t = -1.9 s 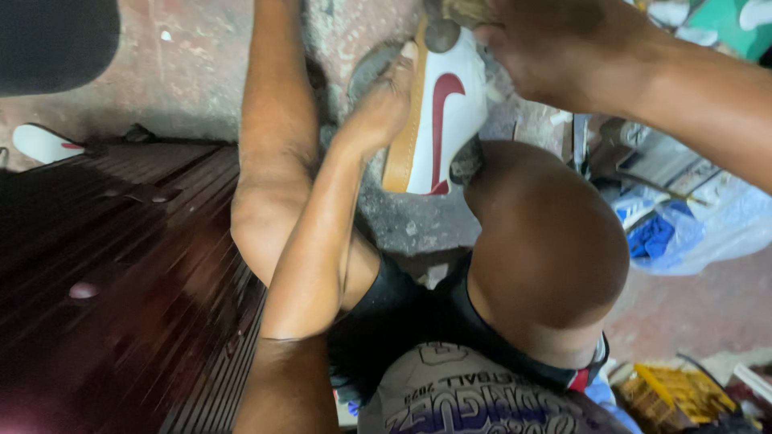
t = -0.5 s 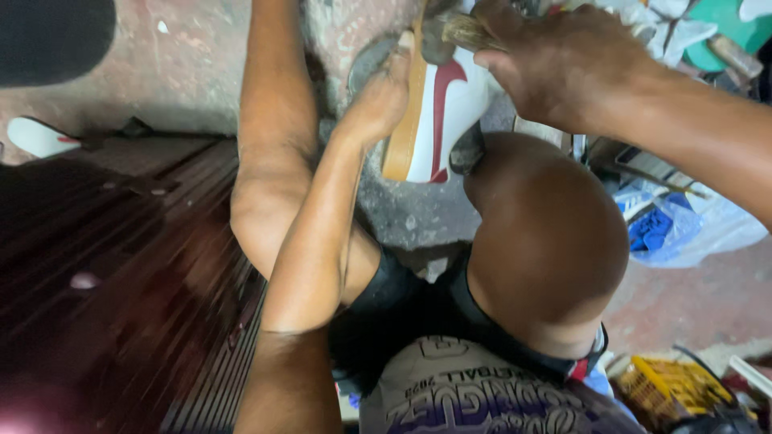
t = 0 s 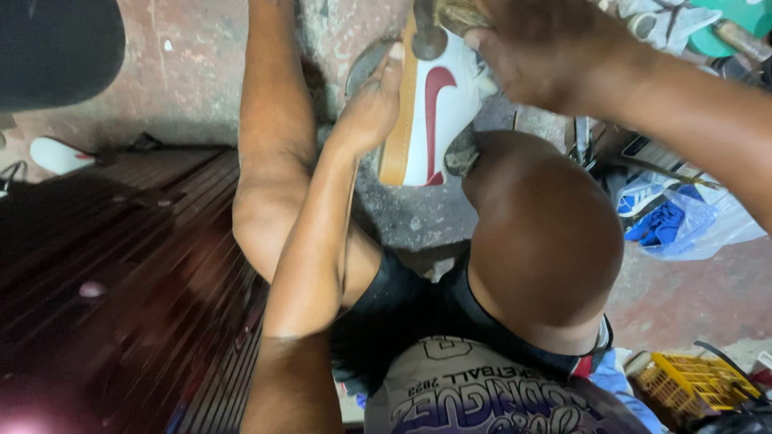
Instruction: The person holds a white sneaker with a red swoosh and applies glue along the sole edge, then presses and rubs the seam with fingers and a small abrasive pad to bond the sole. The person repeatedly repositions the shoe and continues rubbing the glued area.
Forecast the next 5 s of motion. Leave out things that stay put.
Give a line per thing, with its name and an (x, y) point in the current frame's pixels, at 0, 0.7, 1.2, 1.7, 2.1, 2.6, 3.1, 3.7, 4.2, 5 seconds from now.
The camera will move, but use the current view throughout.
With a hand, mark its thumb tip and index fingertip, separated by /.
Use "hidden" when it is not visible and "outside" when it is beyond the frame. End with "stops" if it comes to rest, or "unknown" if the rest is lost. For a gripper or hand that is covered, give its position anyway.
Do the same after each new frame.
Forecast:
white sneaker with red swoosh: (431, 102) (422, 85) (400, 27) outside (574, 254) (553, 405) (541, 404) (544, 408) (539, 413) (608, 310)
hammer with wooden handle: (452, 17) outside hidden hidden hidden hidden (471, 310) (471, 310) hidden hidden
left hand: (391, 60)/(394, 50) (395, 54)/(389, 25) outside outside (517, 234)/(512, 169) (507, 390)/(521, 354) (502, 392)/(504, 371) (497, 385)/(502, 366) (523, 383)/(524, 361) (491, 395)/(492, 366)
right hand: (476, 48)/(484, 31) (548, 25)/(545, 27) (569, 121)/(576, 118) (558, 118)/(571, 99) (765, 298)/(765, 147) (617, 398)/(606, 298) (589, 405)/(584, 307) (623, 405)/(588, 302) (592, 381)/(570, 304) (730, 390)/(757, 300)

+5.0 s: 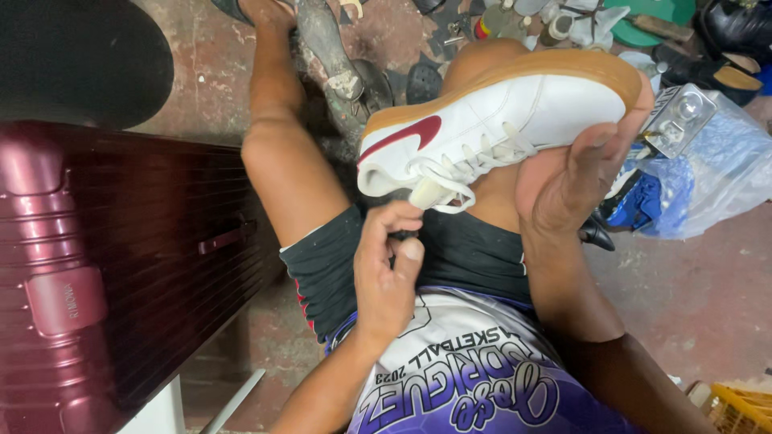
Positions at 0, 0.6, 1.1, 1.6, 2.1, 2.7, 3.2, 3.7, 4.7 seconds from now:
white sneaker with red swoosh: (495, 121) (390, 147) (396, 145) (389, 132) (394, 131) (370, 151) (356, 176) (365, 127) (343, 145)
small translucent glue bottle: hidden hidden hidden hidden hidden hidden hidden (525, 56) (502, 96)
left hand: (415, 235)/(416, 209) (386, 213)/(378, 187) (387, 230)/(357, 207) (424, 163)/(431, 120) (429, 165)/(429, 137) (424, 184)/(402, 150) (417, 208)/(390, 176) (423, 163)/(411, 117) (418, 189)/(399, 123)
right hand: (606, 141)/(619, 79) (497, 159)/(501, 101) (452, 139)/(492, 101) (452, 131)/(490, 99) (570, 127)/(591, 100) (546, 118)/(544, 118) unknown

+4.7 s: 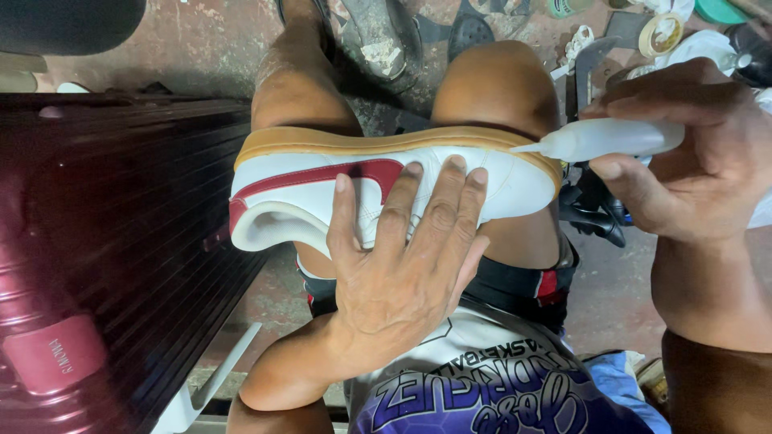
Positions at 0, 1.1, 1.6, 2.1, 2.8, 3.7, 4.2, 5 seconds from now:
white sneaker with red swoosh: (392, 181) (391, 180) (393, 180) (396, 182) (397, 201) (410, 195) (418, 209) (414, 199)
small translucent glue bottle: (607, 140) (573, 136) (570, 138) (573, 140) (557, 122) (602, 91) (572, 62) (572, 49)
left hand: (476, 240)/(473, 169) (480, 239)/(469, 165) (482, 239)/(473, 166) (482, 239)/(476, 167) (416, 318)/(388, 301) (399, 308)/(409, 226) (411, 312)/(423, 212) (411, 318)/(436, 226)
right hand: (592, 165)/(625, 108) (549, 171)/(565, 116) (553, 172)/(567, 119) (558, 179)/(562, 124) (538, 138)/(569, 93) (603, 104)/(616, 67) (572, 50)/(586, 56) (557, 31)/(550, 27)

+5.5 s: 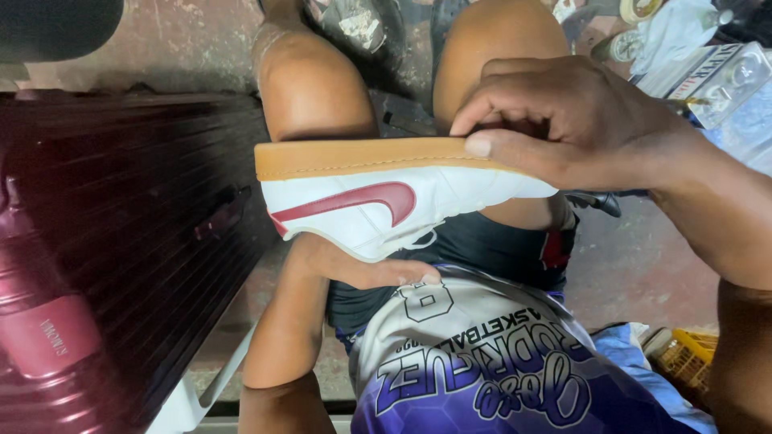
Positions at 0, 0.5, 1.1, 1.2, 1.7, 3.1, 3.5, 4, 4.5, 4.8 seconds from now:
white sneaker with red swoosh: (398, 190) (395, 193) (392, 184) (392, 185) (392, 185) (401, 207) (413, 203) (393, 207) (383, 211) (426, 215)
left hand: (428, 284)/(446, 196) (432, 282)/(448, 195) (434, 274)/(444, 194) (432, 273)/(439, 193) (435, 265)/(446, 189) (464, 283)/(462, 222) (419, 192)/(451, 195) (492, 287)/(473, 261) (505, 273)/(495, 230) (471, 318)/(454, 280)
right hand: (479, 146)/(468, 131) (477, 164)/(468, 145) (468, 152)/(471, 141) (468, 148)/(466, 139) (469, 150)/(473, 141) (488, 187)/(476, 149) (469, 192)/(448, 141) (391, 217)/(372, 161) (340, 221)/(317, 185) (430, 161)/(404, 105)

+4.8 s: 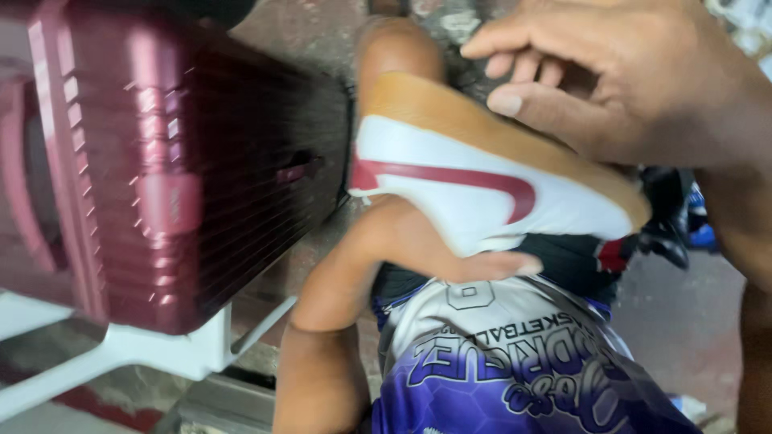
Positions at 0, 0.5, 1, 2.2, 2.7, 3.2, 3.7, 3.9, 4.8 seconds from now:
white sneaker with red swoosh: (482, 175) (359, 129) (429, 34) (455, 133) (485, 208) (466, 207) (475, 199) (481, 195) (491, 189)
small red abrasive pad: hidden hidden hidden (646, 100) (621, 149) (516, 168) (484, 151) (483, 137) (502, 131)
left hand: (514, 275)/(499, 243) (457, 247)/(455, 192) (523, 148)/(503, 89) (497, 197)/(466, 104) (514, 272)/(505, 251) (459, 219)/(453, 197) (444, 171)/(451, 187) (444, 160)/(454, 161) (464, 153)/(461, 161)
right hand: (503, 101)/(487, 52) (667, 154)/(653, 154) (558, 155)/(562, 155) (658, 107)/(655, 92) (618, 152)/(634, 135) (516, 166)/(518, 159) (487, 143)/(491, 144) (483, 127)/(490, 133) (493, 132)/(499, 127)

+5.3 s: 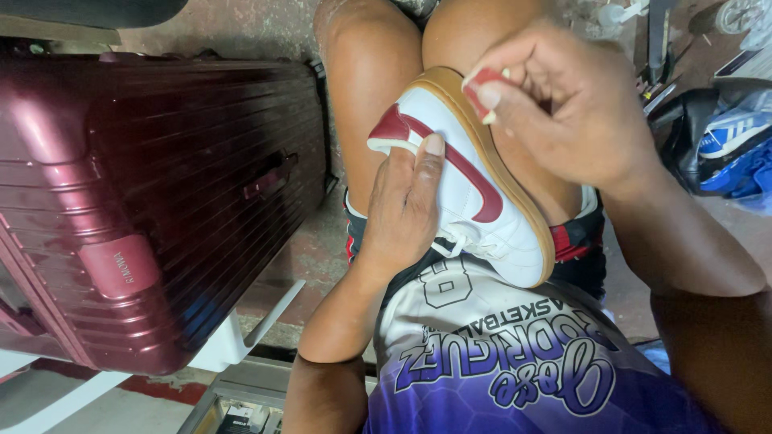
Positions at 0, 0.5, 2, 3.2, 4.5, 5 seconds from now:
white sneaker with red swoosh: (474, 181) (476, 184) (484, 205) (484, 205) (484, 205) (463, 188)
small red abrasive pad: (482, 92) (468, 92) (507, 110) (558, 59) (554, 96) (502, 132)
left hand: (432, 142)/(443, 145) (442, 147)/(438, 163) (496, 145)/(500, 99) (537, 106)/(533, 74) (375, 183)/(388, 182) (439, 169)/(422, 184)
right hand: (486, 83)/(485, 72) (456, 99)/(468, 95) (524, 100)/(528, 87) (559, 85)/(601, 60) (545, 101)/(539, 85) (490, 141)/(495, 116)

